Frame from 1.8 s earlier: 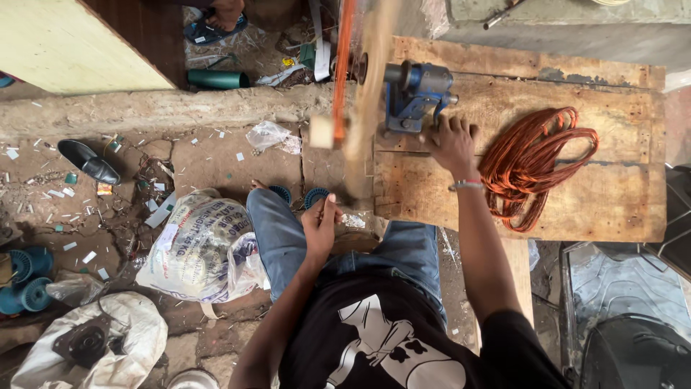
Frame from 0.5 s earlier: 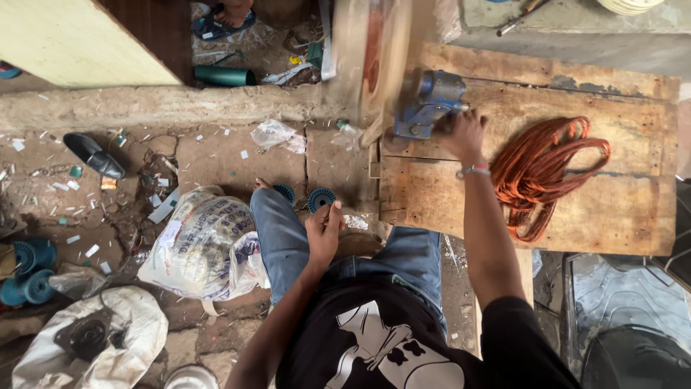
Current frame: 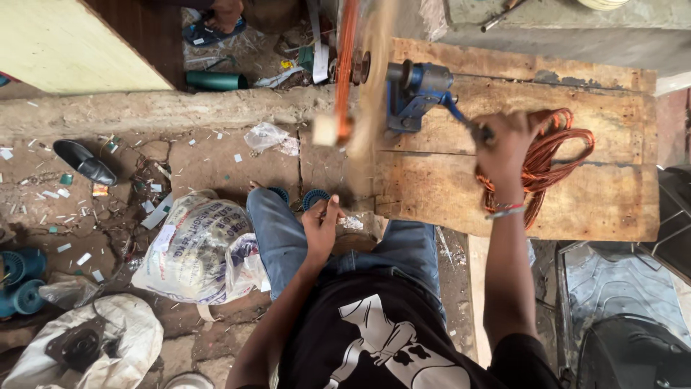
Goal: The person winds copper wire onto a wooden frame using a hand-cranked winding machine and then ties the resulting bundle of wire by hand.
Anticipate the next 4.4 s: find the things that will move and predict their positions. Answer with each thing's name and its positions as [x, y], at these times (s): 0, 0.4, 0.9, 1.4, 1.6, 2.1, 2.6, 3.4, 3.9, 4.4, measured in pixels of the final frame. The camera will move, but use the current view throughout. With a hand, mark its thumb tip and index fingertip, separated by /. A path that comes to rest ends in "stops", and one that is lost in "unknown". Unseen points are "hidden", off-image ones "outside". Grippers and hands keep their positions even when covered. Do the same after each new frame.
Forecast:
blue crank with black handle: [477, 130] [477, 54] [440, 119] [484, 120] [487, 77] [449, 98] [458, 144] [451, 88] [450, 150] [484, 54]
copper wire coil: [345, 65] [352, 48] [348, 83] [347, 52] [362, 62] [341, 61] [351, 76] [343, 63] [357, 63] [342, 67]
right hand: [474, 123]/[475, 123] [475, 49]/[482, 38] [424, 132]/[437, 125] [485, 113]/[481, 113] [493, 72]/[491, 64] [432, 110]/[440, 79] [458, 145]/[459, 143] [440, 91]/[449, 66] [450, 151]/[454, 149] [480, 63]/[487, 37]

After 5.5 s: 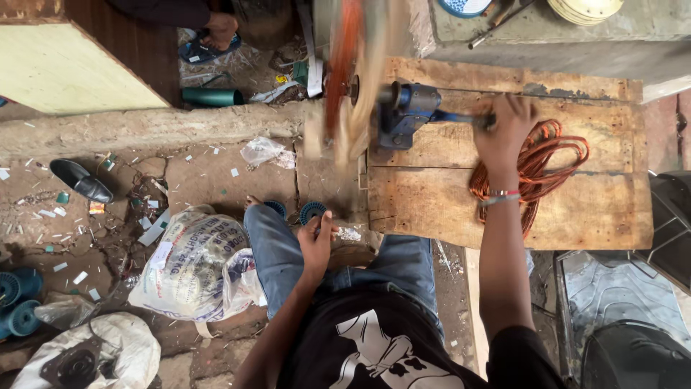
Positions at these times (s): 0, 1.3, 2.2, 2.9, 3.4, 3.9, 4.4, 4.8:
blue crank with black handle: [478, 120] [474, 122] [431, 140] [469, 66] [435, 117] [428, 148] [423, 187] [423, 187]
wooden winding frame: [362, 89] [362, 87] [359, 81] [358, 79] [360, 89] [358, 105] [367, 124] [373, 108]
copper wire coil: [341, 65] [339, 83] [351, 50] [350, 59] [342, 66] [333, 85] [346, 110] [342, 104]
left hand: [329, 212]/[335, 226] [329, 210]/[335, 225] [325, 209]/[332, 222] [321, 207]/[332, 225] [325, 188]/[323, 212] [326, 177]/[329, 197] [350, 126]/[363, 93] [360, 88]/[361, 82]
right hand: [473, 105]/[478, 106] [476, 107]/[476, 107] [420, 160]/[434, 142] [485, 67]/[475, 47] [416, 133]/[427, 116] [404, 160]/[426, 135] [399, 107]/[399, 100] unknown

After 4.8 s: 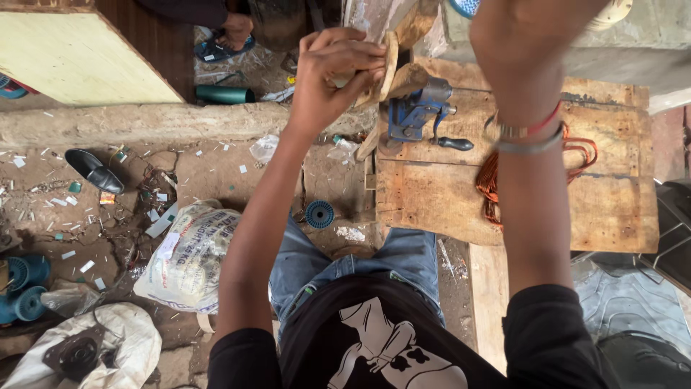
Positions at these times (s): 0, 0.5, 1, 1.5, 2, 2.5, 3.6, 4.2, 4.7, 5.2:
wooden winding frame: [394, 76] [372, 107] [371, 105] [374, 106] [383, 72] [390, 63] [390, 63] [401, 39] [400, 24] [387, 67]
copper wire coil: [362, 80] [358, 71] [357, 76] [358, 77] [361, 69] hidden [353, 85] [360, 67] [341, 74] [325, 81]
left hand: [378, 67]/[380, 59] [344, 47]/[356, 24] [334, 66]/[353, 52] [335, 75]/[348, 51] [347, 67]/[353, 61] [381, 64]/[376, 115] [345, 107]/[348, 108] [393, 31]/[364, 41] outside/[360, 8] outside/[327, 4]

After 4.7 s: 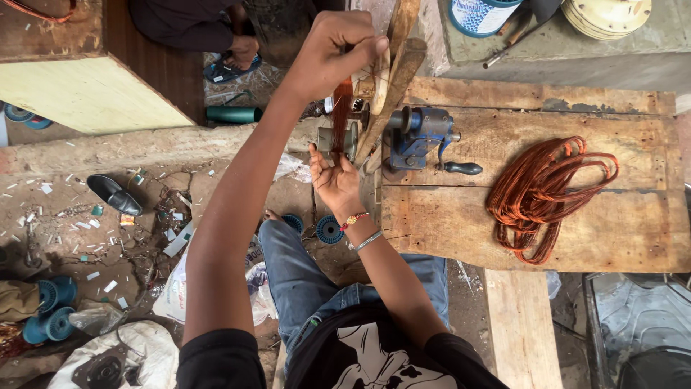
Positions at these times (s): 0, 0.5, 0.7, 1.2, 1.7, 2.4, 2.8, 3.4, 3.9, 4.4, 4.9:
wooden winding frame: [387, 92] [378, 129] stops
copper wire coil: [341, 113] [326, 120] [300, 143] [372, 265] [360, 257] [377, 266] [370, 300] [366, 280] [363, 257] [663, 169] [548, 189]
left hand: [385, 46]/[353, 60] [333, 28]/[320, 55] [266, 73]/[278, 109] [360, 223]/[357, 230] [352, 245]/[351, 240] [358, 243]/[371, 235] [362, 240]/[372, 231] [347, 256]/[362, 253] [310, 237]/[299, 229] [309, 230]/[304, 204] [316, 189]/[291, 160]
right hand: [343, 152]/[326, 148] [325, 158]/[319, 154] [338, 169]/[330, 168] [376, 228]/[374, 230] [372, 250]/[368, 240] [388, 222]/[386, 232] [384, 236]/[382, 233] [380, 260]/[380, 267] [399, 278]/[397, 275] [615, 241]/[612, 231] [462, 172]/[466, 161]

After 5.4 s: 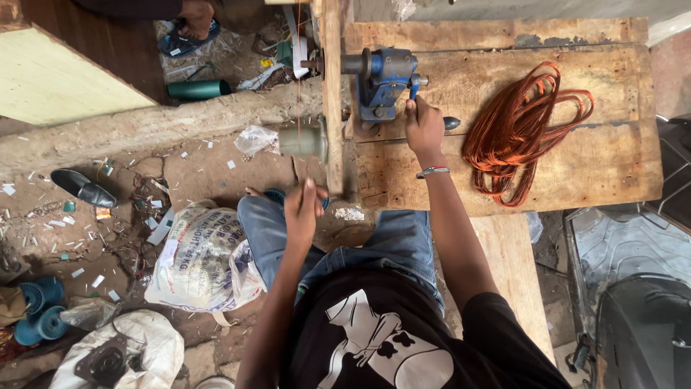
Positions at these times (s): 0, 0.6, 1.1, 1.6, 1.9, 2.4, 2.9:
blue crank with black handle: [425, 119] [437, 105] [455, 43] [428, 61] [420, 99] [442, 114] [442, 17]
wooden winding frame: [333, 76] [323, 78] [316, 44] [323, 64] [322, 61] [302, 59] [315, 55]
thin copper wire coil: [299, 81] [299, 74] [306, 55] [305, 74] [308, 57] [310, 50] [312, 80]
left hand: [308, 179]/[322, 194] [314, 206]/[323, 218] [315, 200]/[324, 213] stops
right hand: [408, 98]/[411, 110] [417, 94]/[428, 110] outside [425, 43]/[425, 30] [411, 89]/[417, 84] [440, 109]/[441, 105] [436, 21]/outside

